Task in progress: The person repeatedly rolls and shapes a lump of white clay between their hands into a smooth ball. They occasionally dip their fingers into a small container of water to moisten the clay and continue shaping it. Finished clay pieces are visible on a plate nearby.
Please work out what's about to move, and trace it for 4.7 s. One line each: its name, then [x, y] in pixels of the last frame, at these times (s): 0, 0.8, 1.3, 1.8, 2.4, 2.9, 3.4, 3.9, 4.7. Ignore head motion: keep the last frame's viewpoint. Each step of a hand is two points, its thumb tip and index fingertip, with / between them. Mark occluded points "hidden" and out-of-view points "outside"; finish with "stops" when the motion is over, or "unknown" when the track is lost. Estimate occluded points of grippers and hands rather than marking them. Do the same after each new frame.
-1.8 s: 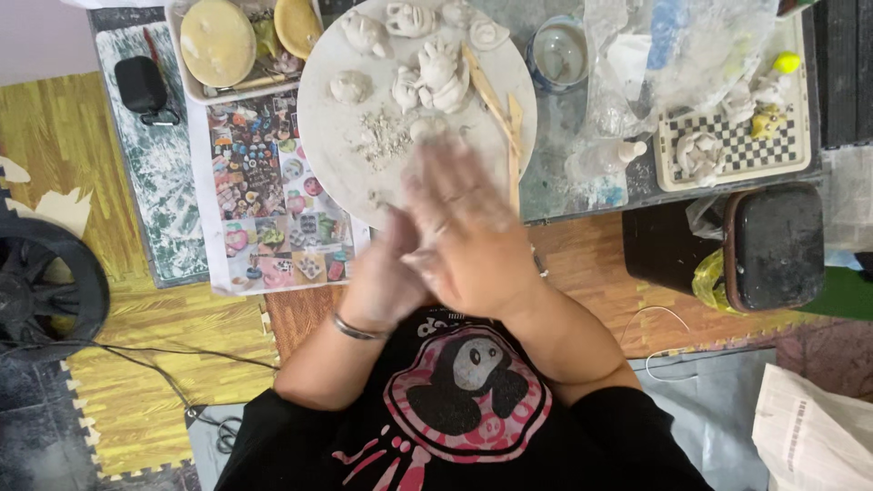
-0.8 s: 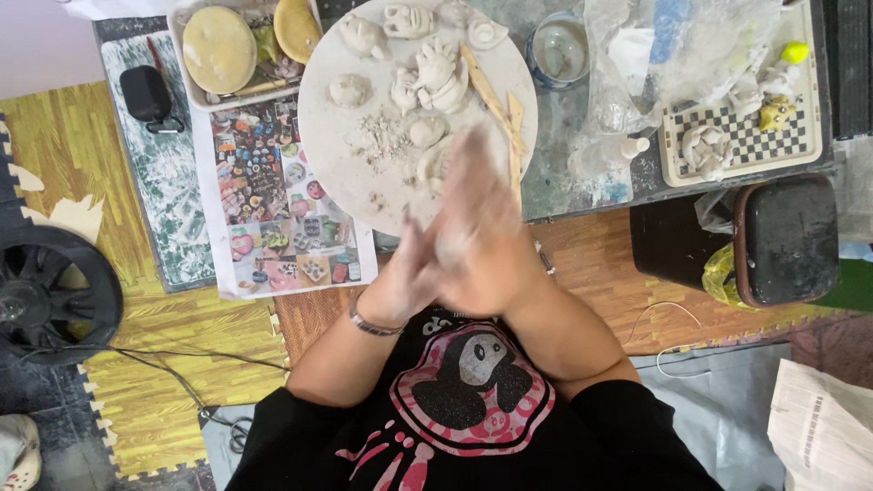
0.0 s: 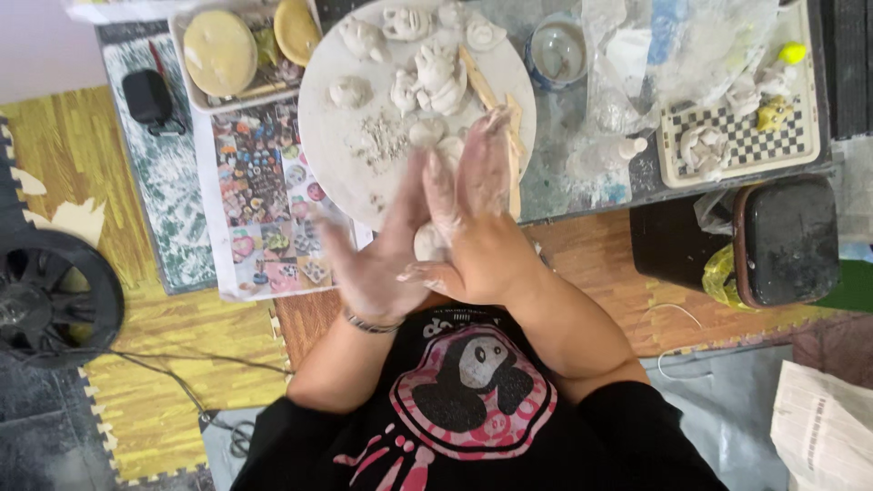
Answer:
white clay ball: [431, 243] [432, 255] [412, 239] [421, 285] [426, 264] [487, 235] [453, 204] [457, 218] [470, 230]
left hand: [302, 231]/[410, 154] [334, 256]/[332, 148] [370, 270]/[317, 142] [332, 240]/[342, 139] [379, 298]/[331, 169] [479, 256]/[482, 194] [402, 210]/[443, 172] [427, 237]/[451, 222] [449, 243]/[448, 216]
right hand: [391, 290]/[421, 181] [455, 243]/[451, 135] [428, 310]/[473, 157] [425, 335]/[440, 187] [465, 328]/[473, 195] [592, 175]/[552, 121] [431, 250]/[455, 158] [452, 231]/[448, 175] [483, 232]/[467, 211]

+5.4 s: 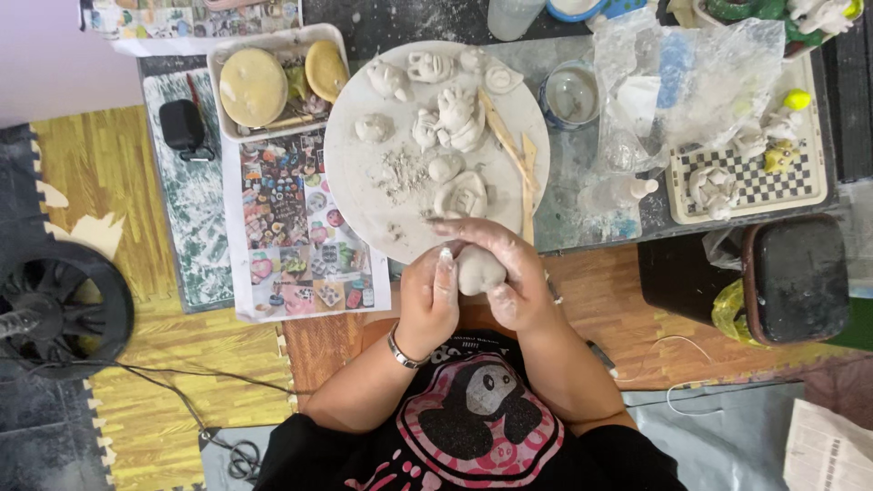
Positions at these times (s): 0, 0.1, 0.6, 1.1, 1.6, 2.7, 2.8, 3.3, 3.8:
white clay ball: [479, 269] [486, 274] [451, 291] [438, 289] [497, 260] [523, 270] [514, 274] [475, 262] [420, 255]
left hand: [449, 254]/[467, 243] [460, 267]/[467, 248] [471, 322]/[439, 233] [462, 283]/[460, 285] [394, 262]/[489, 205] [456, 343]/[494, 199] [450, 344]/[482, 194] [489, 327]/[427, 159] [388, 225]/[410, 156]
right hand: [505, 282]/[461, 223] [496, 285]/[455, 231] [475, 275]/[474, 186] [520, 245]/[515, 181] [445, 277]/[472, 228] [613, 271]/[647, 144] [576, 288]/[637, 147] [500, 318]/[531, 177] [424, 309]/[410, 236]

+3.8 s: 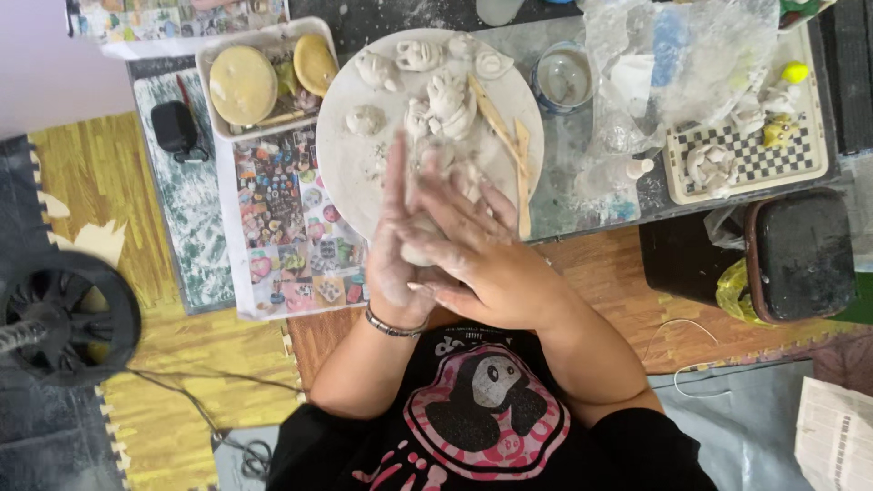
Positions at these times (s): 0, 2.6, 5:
left hand: [386, 216]/[405, 147] [384, 230]/[396, 219] [428, 238]/[436, 226]

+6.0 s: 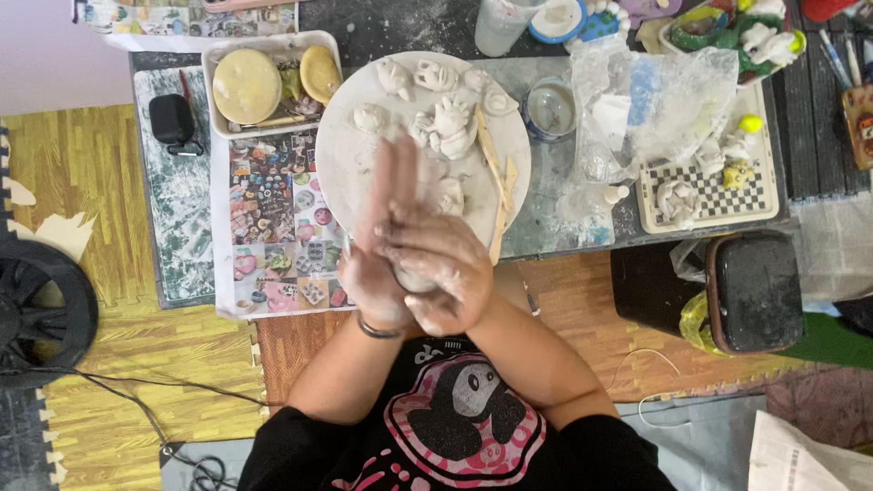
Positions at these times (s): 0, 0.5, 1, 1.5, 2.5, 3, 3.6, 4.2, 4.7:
white clay ball: [416, 274] [425, 299] [448, 282] [456, 269] [433, 238] [434, 233] [434, 238] [454, 244] [444, 240]
left hand: [352, 254]/[387, 155] [375, 266]/[323, 172] [443, 278]/[434, 205] [467, 268]/[455, 223] [376, 223]/[403, 170] [382, 214]/[413, 169] [384, 219]/[412, 175] [418, 231]/[409, 180] [463, 248]/[396, 176]
right hand: [401, 292]/[388, 255] [443, 312]/[404, 250] [475, 252]/[480, 181] [524, 265]/[522, 164] [465, 240]/[421, 197] [467, 223]/[424, 193] [469, 213]/[422, 202] [449, 248]/[436, 226] [501, 246]/[430, 222]

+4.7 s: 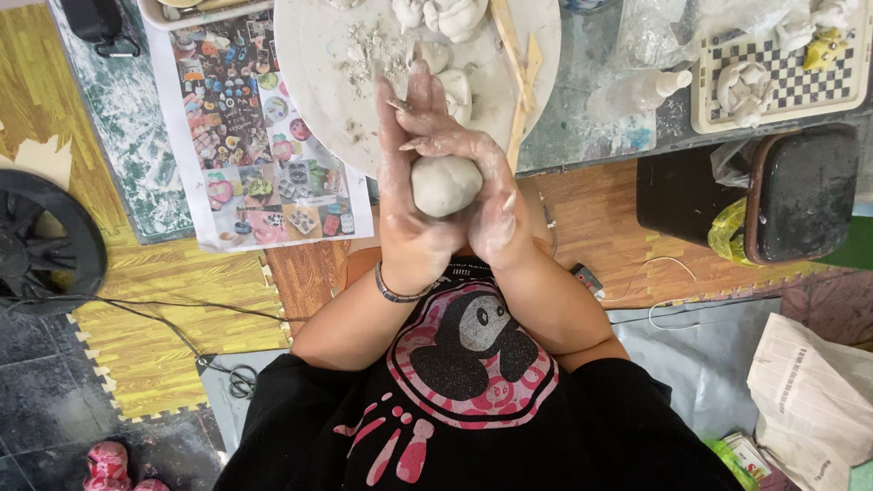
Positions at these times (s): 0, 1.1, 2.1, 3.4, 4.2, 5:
white clay ball: [445, 185] [430, 193] [426, 228] [473, 247] [498, 253] [483, 242]
left hand: [469, 199]/[379, 96] [382, 164]/[384, 104] [390, 220]/[418, 114] [448, 203]/[472, 136] [482, 300]/[481, 190] [469, 244]/[461, 153]
right hand: [518, 196]/[427, 159] [474, 223]/[413, 172] [439, 321]/[428, 256] [505, 226]/[514, 140] [540, 228]/[512, 133] [518, 234]/[554, 108]

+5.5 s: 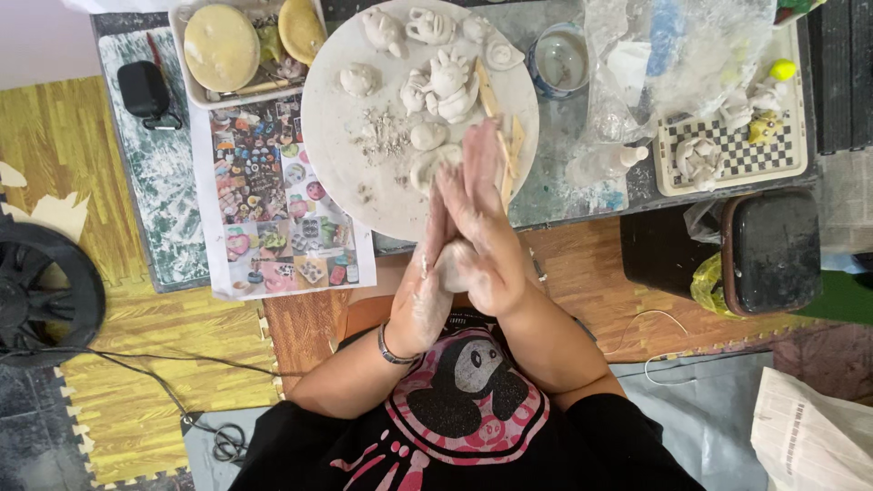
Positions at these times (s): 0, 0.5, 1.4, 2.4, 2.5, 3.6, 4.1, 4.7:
white clay ball: [458, 265] [428, 265] [438, 241] [426, 246] [426, 251] [488, 240] [458, 263] [507, 285]
left hand: [429, 265]/[438, 185] [386, 255]/[375, 168] [358, 254]/[367, 152] [353, 228]/[366, 148] [357, 235]/[366, 151] [458, 284]/[465, 188] [453, 230]/[408, 140] [509, 278]/[523, 228]
right hand: [457, 251]/[446, 173] [424, 269]/[400, 199] [430, 254]/[407, 193] [435, 277]/[418, 187] [444, 253]/[409, 195] [530, 173]/[508, 126] [483, 268]/[440, 217] [572, 246]/[595, 154]

